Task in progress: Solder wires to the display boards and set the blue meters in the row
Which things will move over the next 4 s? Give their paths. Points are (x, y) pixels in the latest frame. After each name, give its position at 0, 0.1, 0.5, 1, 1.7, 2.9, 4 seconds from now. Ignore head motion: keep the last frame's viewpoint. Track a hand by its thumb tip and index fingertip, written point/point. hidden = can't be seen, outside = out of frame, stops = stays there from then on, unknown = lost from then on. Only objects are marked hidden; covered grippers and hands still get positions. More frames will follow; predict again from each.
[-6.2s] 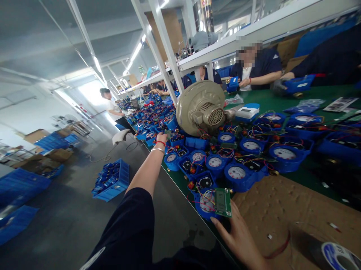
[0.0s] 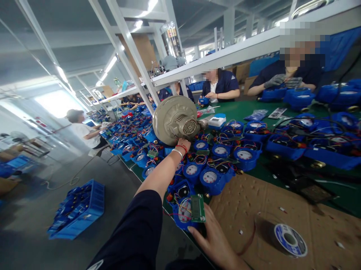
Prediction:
left hand: (192, 147)/(191, 144) (192, 146)/(190, 144) (189, 146)/(188, 143) (177, 142)/(177, 142) (173, 153)/(171, 149) (172, 150)/(173, 150) (170, 153)/(169, 148)

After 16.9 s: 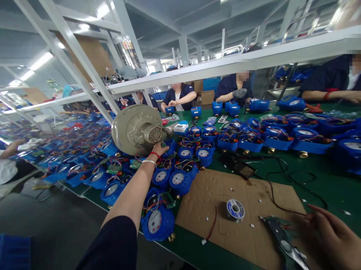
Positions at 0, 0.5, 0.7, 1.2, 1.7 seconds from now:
left hand: (169, 148)/(164, 144) (200, 140)/(199, 138) (202, 139)/(201, 140) (197, 137)/(197, 138) (193, 133)/(193, 136)

